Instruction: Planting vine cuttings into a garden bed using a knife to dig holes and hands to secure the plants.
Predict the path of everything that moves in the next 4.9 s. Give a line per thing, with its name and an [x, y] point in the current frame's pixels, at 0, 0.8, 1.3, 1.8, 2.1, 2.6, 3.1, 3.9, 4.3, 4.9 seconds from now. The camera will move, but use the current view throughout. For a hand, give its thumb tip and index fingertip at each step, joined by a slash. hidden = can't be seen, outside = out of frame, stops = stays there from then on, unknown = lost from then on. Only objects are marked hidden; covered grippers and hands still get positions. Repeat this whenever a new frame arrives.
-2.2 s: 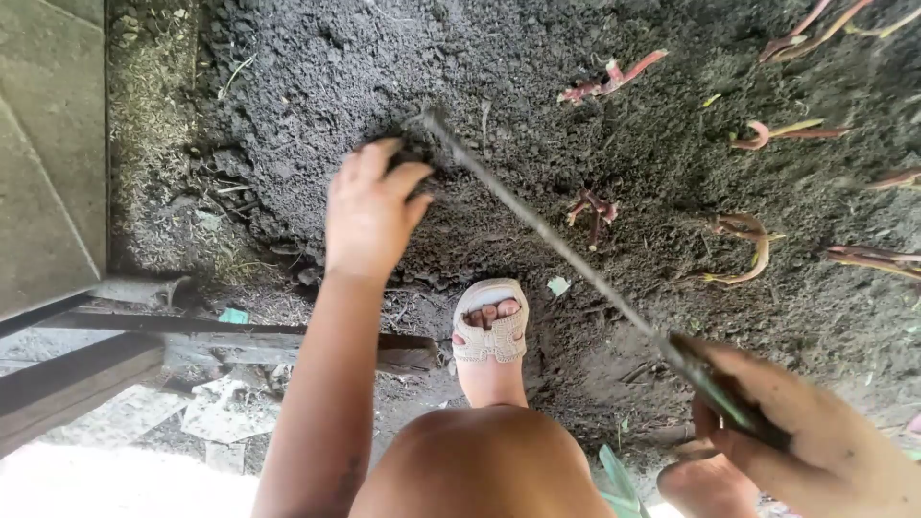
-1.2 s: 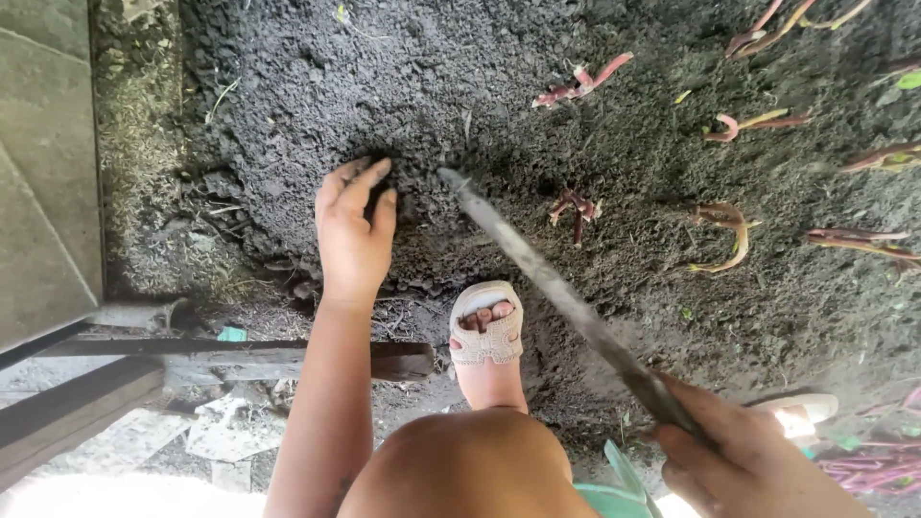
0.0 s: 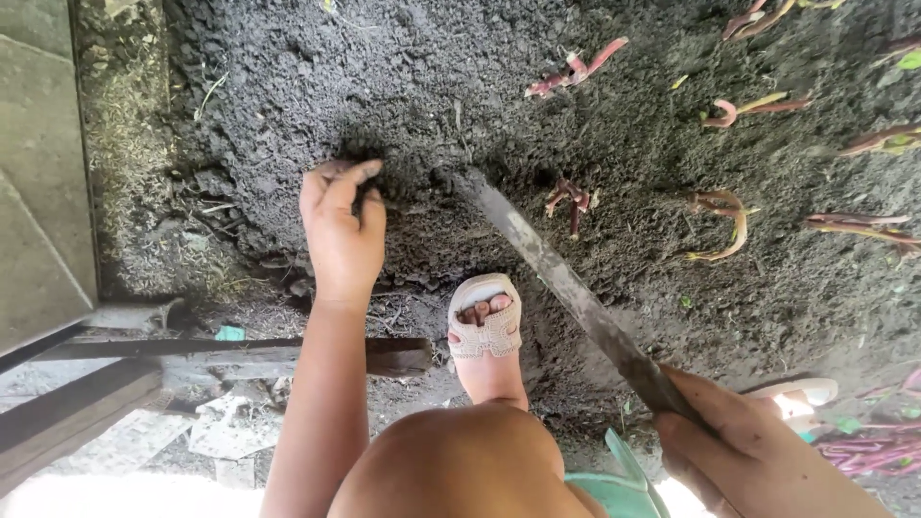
long machete knife with dark handle: [593, 317] [552, 311] [573, 311] [560, 311] [539, 303] [569, 281] [552, 305] [561, 304] [523, 307] [303, 174]
left hand: [370, 192]/[376, 164] [415, 165]/[405, 163] [430, 210]/[420, 196] [367, 163]/[355, 158] [358, 167]/[350, 141] [442, 198]/[436, 172] [434, 197]/[428, 183] [445, 216]/[427, 168] [298, 173]/[295, 168] [345, 214]/[335, 181]
right hand: [656, 417]/[640, 419] [614, 409]/[599, 371] [645, 424]/[627, 378] [603, 394]/[609, 409] [616, 408]/[596, 376] [629, 400]/[620, 395] [610, 408]/[622, 436] [629, 403]/[603, 373] [610, 419]/[583, 376] [520, 355]/[493, 308]

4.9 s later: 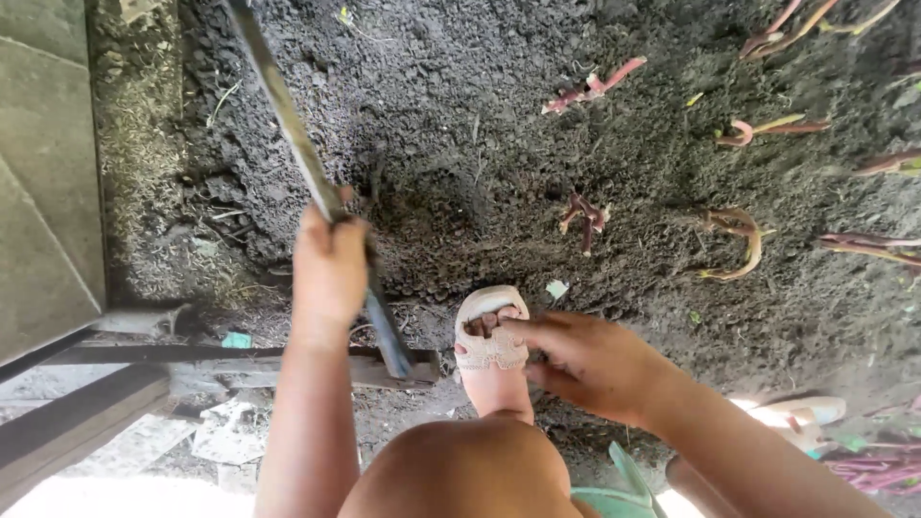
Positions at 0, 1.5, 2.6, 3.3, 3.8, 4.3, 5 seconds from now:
long machete knife with dark handle: [319, 187] [298, 225] [298, 225] [298, 225] [298, 225] [298, 225] hidden
left hand: [361, 227]/[350, 193] [456, 217]/[439, 188] [451, 218]/[434, 198] [448, 217]/[444, 189] [451, 223]/[434, 187] [448, 238]/[445, 191] [550, 166]/[546, 153]
right hand: [532, 373]/[506, 324] [561, 368]/[536, 332] [466, 236]/[450, 191] [475, 223]/[458, 196] [478, 229]/[459, 197] [487, 312]/[460, 251] outside

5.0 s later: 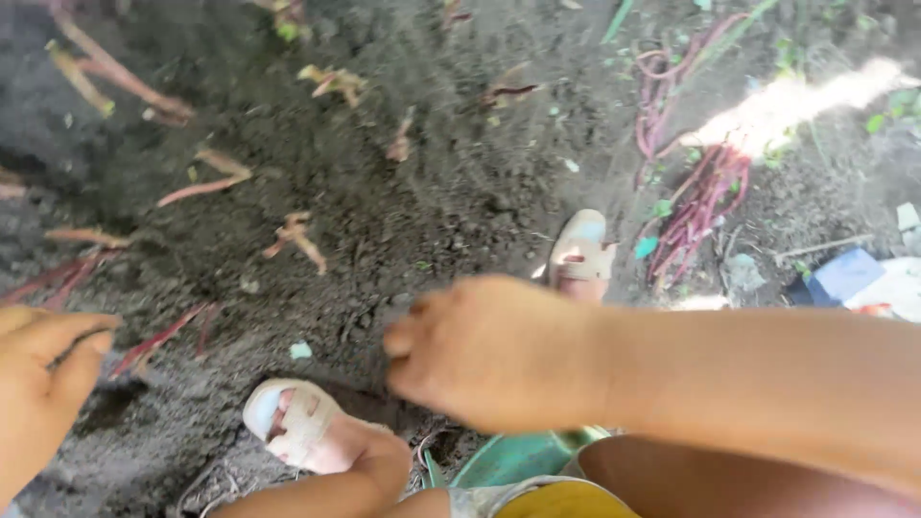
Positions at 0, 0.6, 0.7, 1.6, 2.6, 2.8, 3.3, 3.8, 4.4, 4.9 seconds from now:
small bunch of reddish-purple vine cuttings: hidden [690, 99] [690, 99] [645, 123] [583, 123] [579, 123] [617, 119] [610, 130] [607, 132] [617, 130]
left hand: [101, 333]/[108, 318] [597, 218]/[608, 205] [662, 174]/[668, 157] [611, 166]/[612, 158] [597, 138]/[594, 136] [598, 142]/[592, 135] [610, 132]/[600, 131] [604, 132]/[606, 139] [604, 149]/[605, 147] [600, 157]/[604, 162]
right hand: [436, 386]/[440, 390] [738, 111]/[734, 118] [727, 97]/[709, 104] [650, 128]/[647, 137] [670, 132]/[658, 119] [647, 134]/[650, 123] [663, 107]/[658, 120] [626, 136]/[628, 139] [618, 128]/[630, 128] [637, 127]/[626, 128]

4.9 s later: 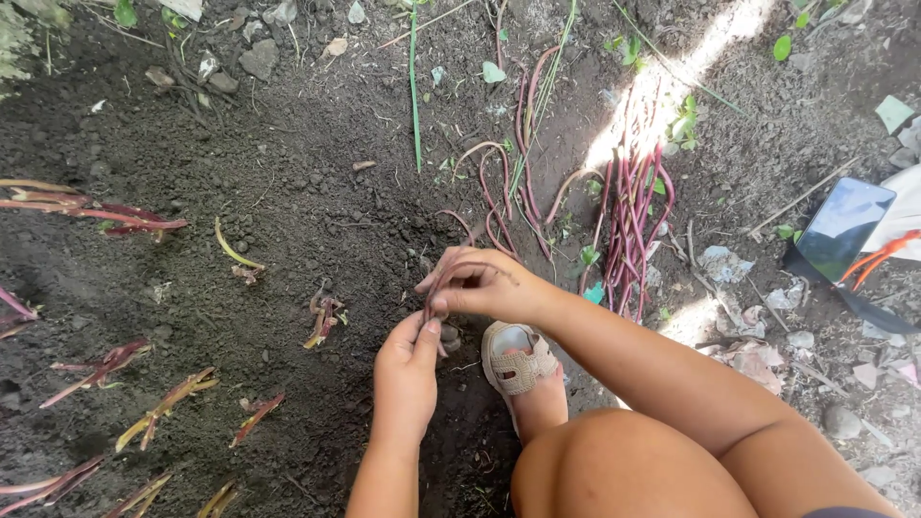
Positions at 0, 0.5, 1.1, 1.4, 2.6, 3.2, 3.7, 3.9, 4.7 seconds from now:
small bunch of reddish-purple vine cuttings: [439, 285] [413, 278] [429, 277] [427, 272] [433, 291] [436, 281] [440, 301] [416, 350] hidden
left hand: [432, 324]/[448, 314] [419, 320]/[432, 303] [420, 315]/[426, 299] [429, 316]/[440, 297] [429, 334]/[446, 328] [433, 336]/[451, 328] [417, 360]/[426, 348] [400, 398]/[403, 373] outside
right hand: [434, 304]/[430, 303] [505, 238]/[515, 241] [448, 300]/[449, 302] [436, 304]/[435, 299] [436, 318]/[415, 315] [435, 304]/[421, 303] [421, 351]/[393, 340] [395, 405]/[370, 392] unknown

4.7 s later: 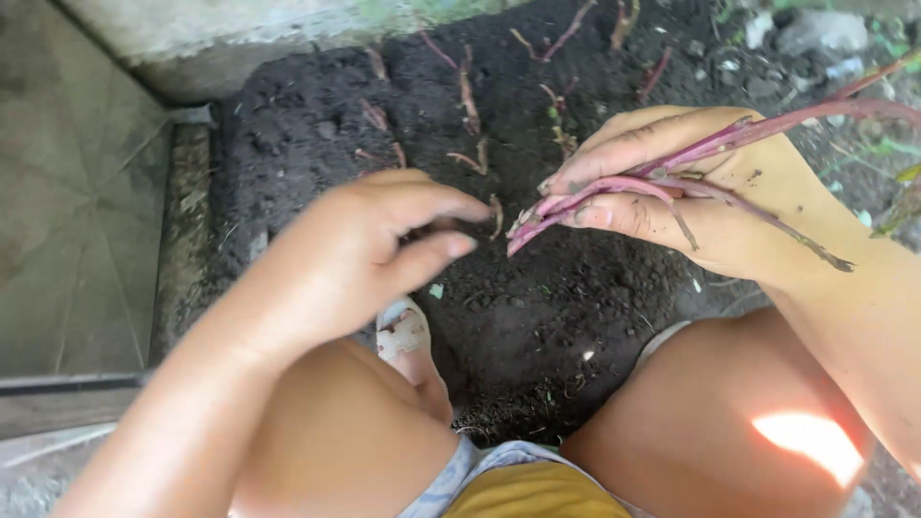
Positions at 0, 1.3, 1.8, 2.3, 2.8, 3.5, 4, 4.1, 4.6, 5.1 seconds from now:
small bunch of reddish-purple vine cuttings: hidden [234, 191] [241, 196] [261, 219] [274, 228] [300, 231] [289, 229] [290, 230] [280, 226] [287, 229]
left hand: [465, 246]/[489, 215] [285, 259]/[289, 247] [367, 250]/[347, 229] [358, 256]/[343, 244] [331, 267]/[307, 242] [329, 268]/[320, 257] [340, 258]/[338, 247] [340, 257]/[337, 248] [345, 242]/[340, 234] [345, 240]/[343, 238]
right hand: [572, 222]/[550, 194] [350, 209]/[342, 197] [328, 220]/[321, 209] [333, 234]/[329, 222] [332, 243]/[331, 235] [355, 252]/[343, 233] [348, 244]/[343, 232] [349, 243]/[344, 233] [354, 234]/[335, 226] [362, 239]/[342, 212]

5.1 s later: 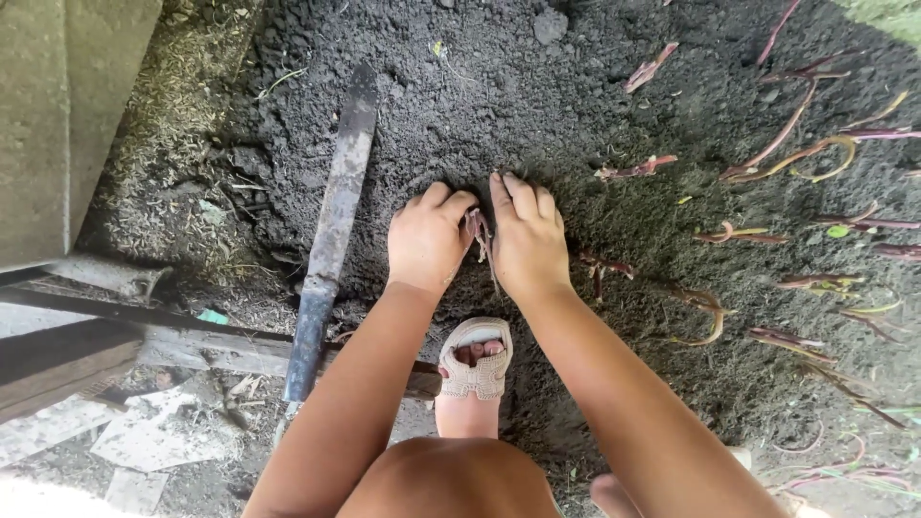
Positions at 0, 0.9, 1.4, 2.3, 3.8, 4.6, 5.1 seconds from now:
left hand: [475, 216]/[470, 207] [459, 254]/[439, 167] [440, 237]/[441, 217] [446, 218]/[469, 170] [453, 215]/[449, 211] [455, 261]/[452, 207] [463, 289]/[454, 229]
right hand: [500, 231]/[497, 178] [515, 225]/[493, 178] [496, 255]/[499, 224] [502, 227]/[501, 179] [489, 253]/[497, 230] [474, 289]/[473, 239] [477, 310]/[477, 253]

